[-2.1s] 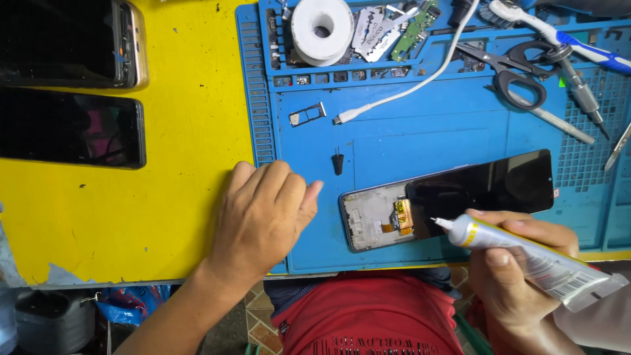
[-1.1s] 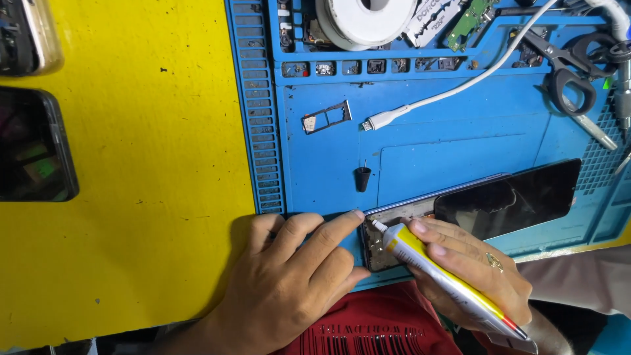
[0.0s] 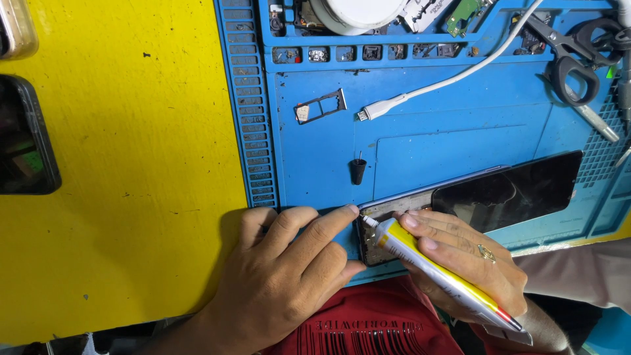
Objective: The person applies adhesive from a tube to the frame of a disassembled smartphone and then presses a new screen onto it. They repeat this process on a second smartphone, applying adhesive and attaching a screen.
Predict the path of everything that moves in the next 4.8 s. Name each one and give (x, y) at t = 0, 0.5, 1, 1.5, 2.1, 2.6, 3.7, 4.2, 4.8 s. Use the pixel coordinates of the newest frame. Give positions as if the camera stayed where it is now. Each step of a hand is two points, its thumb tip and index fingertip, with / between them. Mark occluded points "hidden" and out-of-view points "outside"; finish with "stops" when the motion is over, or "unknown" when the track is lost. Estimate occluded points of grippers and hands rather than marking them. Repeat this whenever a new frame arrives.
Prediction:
white and yellow adhesive tube: (446, 275) (449, 277) (449, 281) (449, 287) (450, 294) (454, 297) (455, 305) (459, 302) (470, 285)
left hand: (371, 255)/(327, 261) (370, 256)/(328, 261) (369, 258)/(328, 263) (368, 258)/(324, 265) (367, 259)/(324, 266) (369, 259)/(323, 269) (363, 250)/(374, 244) (357, 256)/(374, 240) (353, 267)/(373, 239)
right hand: (410, 272)/(422, 240) (412, 276)/(423, 243) (414, 280)/(419, 248) (417, 291)/(422, 256) (425, 301)/(419, 263) (431, 308)/(420, 268) (438, 318)/(417, 273) (424, 302)/(414, 279) (433, 302)/(411, 259)

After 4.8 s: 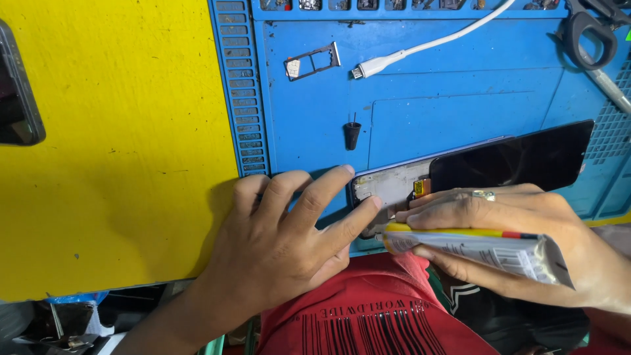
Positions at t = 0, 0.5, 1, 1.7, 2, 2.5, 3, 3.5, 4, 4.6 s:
white and yellow adhesive tube: (471, 248) (464, 234) (459, 240) (466, 240) (476, 237) (495, 234) (516, 228) (487, 238) (454, 234) (448, 243)
left hand: (351, 233)/(371, 202) (338, 228)/(371, 203) (333, 235)/(367, 204) (336, 237)/(371, 204) (337, 235)/(373, 203) (337, 240)/(376, 203) (336, 244)/(381, 206) (361, 263)/(378, 206) (359, 256)/(362, 209) (356, 254)/(362, 207)
right hand: (432, 267)/(411, 223) (418, 252)/(428, 201) (412, 260)/(417, 214) (442, 258)/(431, 210) (454, 258)/(438, 207) (457, 249)/(452, 207) (467, 248)/(461, 210) (429, 223)/(440, 198) (408, 228)/(415, 203) (407, 238)/(418, 206)

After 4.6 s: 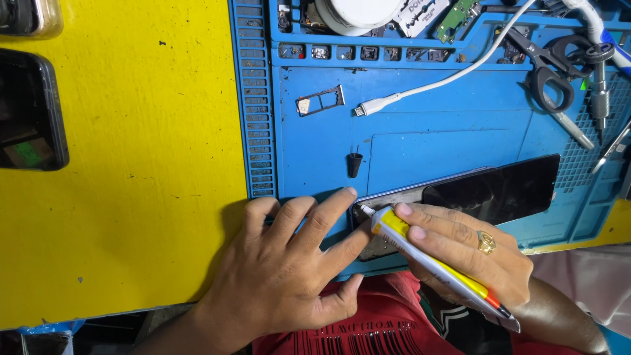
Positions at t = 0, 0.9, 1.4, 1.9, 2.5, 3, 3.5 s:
white and yellow adhesive tube: (442, 264) (460, 263) (480, 258) (497, 252) (509, 269) (609, 250) outside
left hand: (358, 275)/(363, 231) (357, 272)/(371, 227) (353, 271)/(373, 225) (355, 269)/(373, 225) (372, 275)/(384, 222) (369, 280)/(397, 213) (358, 271)/(394, 197)
right hand: (405, 260)/(414, 230) (421, 256)/(429, 223) (443, 261)/(447, 217) (447, 242)/(470, 215) (457, 258)/(464, 233) (610, 260)/(571, 217) outside/(630, 237)

